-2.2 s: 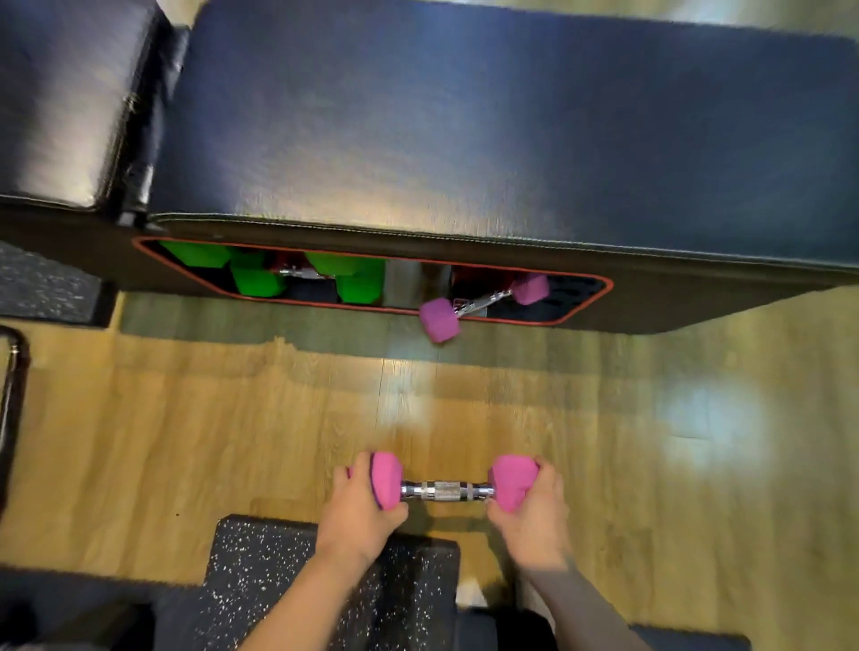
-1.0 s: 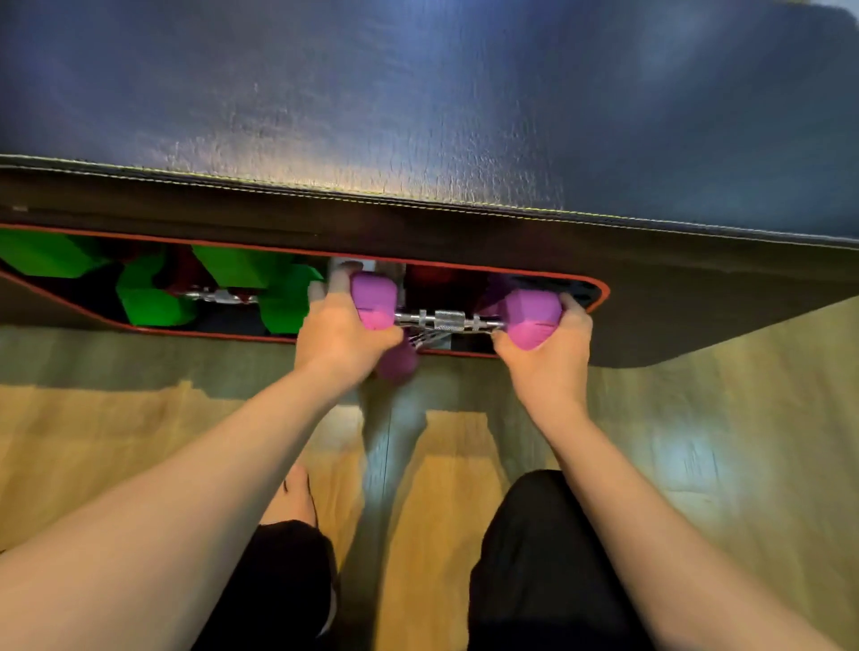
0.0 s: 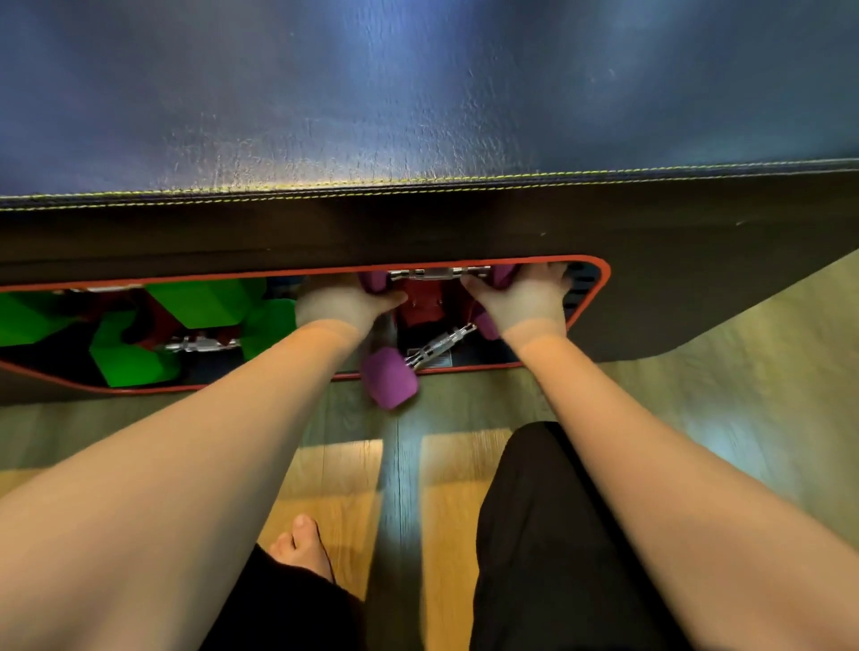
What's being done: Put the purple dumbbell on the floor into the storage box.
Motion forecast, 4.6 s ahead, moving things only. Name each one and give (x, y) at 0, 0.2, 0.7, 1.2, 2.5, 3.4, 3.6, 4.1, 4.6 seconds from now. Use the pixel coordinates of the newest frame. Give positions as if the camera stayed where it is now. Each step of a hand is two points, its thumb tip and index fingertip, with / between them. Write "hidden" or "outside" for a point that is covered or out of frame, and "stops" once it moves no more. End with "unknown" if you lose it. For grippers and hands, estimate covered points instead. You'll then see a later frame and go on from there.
purple hex dumbbell with chrome handle: (440, 345) (440, 345) (440, 345) (440, 345) (440, 345) (431, 323) stops
left hand: (407, 289)/(355, 274) (404, 292)/(348, 271) (402, 292)/(342, 275) (399, 291)/(349, 287) (410, 332)/(312, 311) (390, 326)/(354, 311) (410, 341)/(351, 310) (404, 339)/(361, 308) (407, 335)/(358, 305)
right hand: (466, 277)/(531, 250) (467, 290)/(541, 248) (469, 290)/(522, 246) (468, 291)/(526, 253) (463, 321)/(533, 302) (458, 342)/(496, 303) stops

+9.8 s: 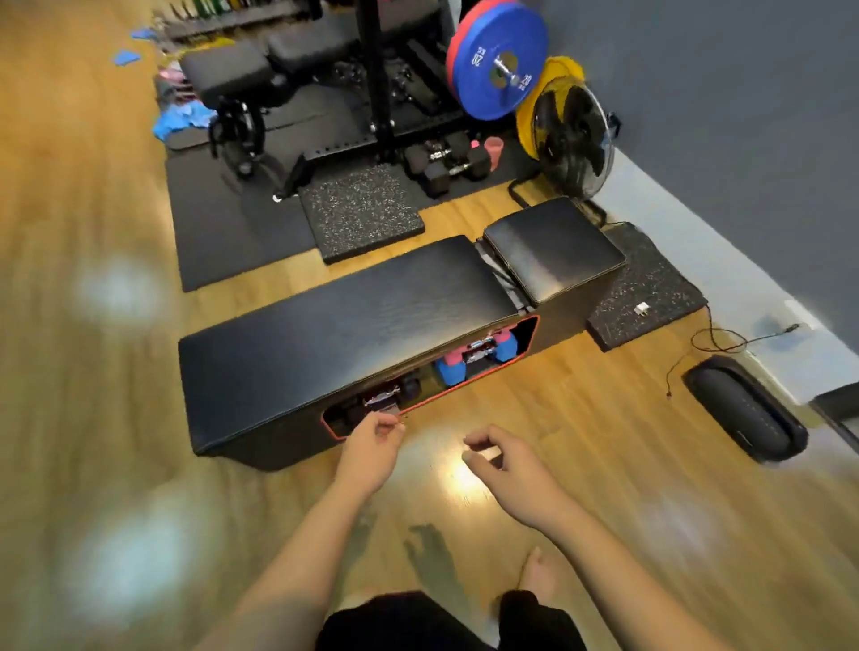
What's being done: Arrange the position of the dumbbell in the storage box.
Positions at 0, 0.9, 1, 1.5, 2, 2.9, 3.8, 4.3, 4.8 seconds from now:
left hand: (404, 424)/(400, 421) (382, 417)/(369, 411) (380, 415)/(361, 409) (367, 391)/(331, 391) (362, 390)/(326, 391) (368, 394)/(326, 401) (373, 407)/(355, 402) (379, 407)/(353, 407) (381, 410)/(347, 399)
right hand: (464, 452)/(464, 445) (430, 394)/(426, 395) (417, 393)/(417, 391) (390, 385)/(417, 358) (391, 382)/(413, 357) (391, 385)/(416, 359) (394, 399)/(411, 383) (398, 401)/(414, 378) (413, 406)/(424, 379)

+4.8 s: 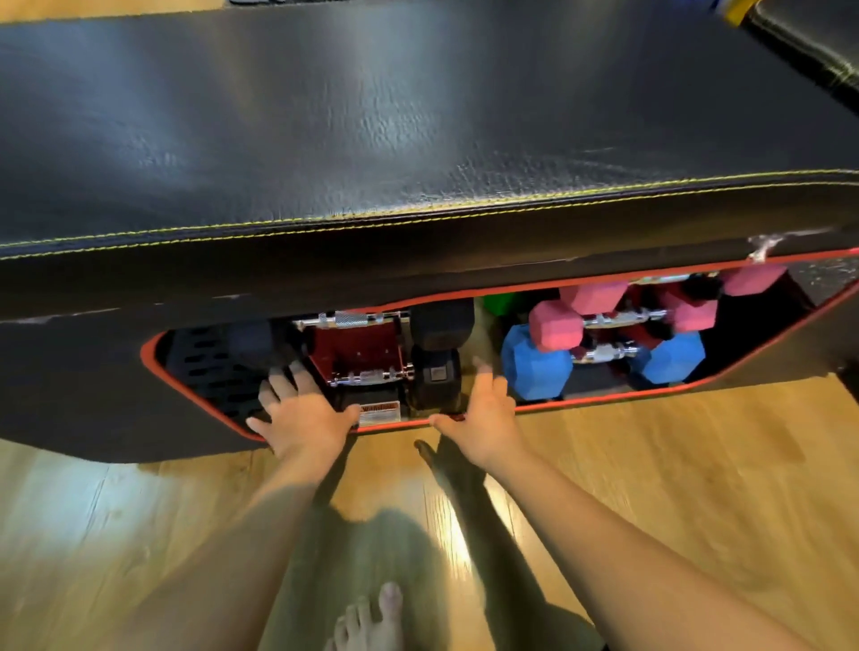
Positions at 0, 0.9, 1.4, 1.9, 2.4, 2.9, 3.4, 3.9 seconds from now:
left hand: (358, 403)/(286, 354) (413, 417)/(375, 434) (646, 318)/(596, 320) (645, 308)/(592, 314) (628, 329)/(576, 354) (599, 343)/(555, 360) (607, 342)/(553, 325) (586, 372)/(529, 363)
right hand: (432, 418)/(475, 364) (482, 386)/(496, 375) (713, 300)/(820, 273) (693, 295)/(733, 323) (682, 316)/(788, 274) (644, 330)/(693, 311) (638, 330)/(680, 341) (637, 369)/(686, 334)

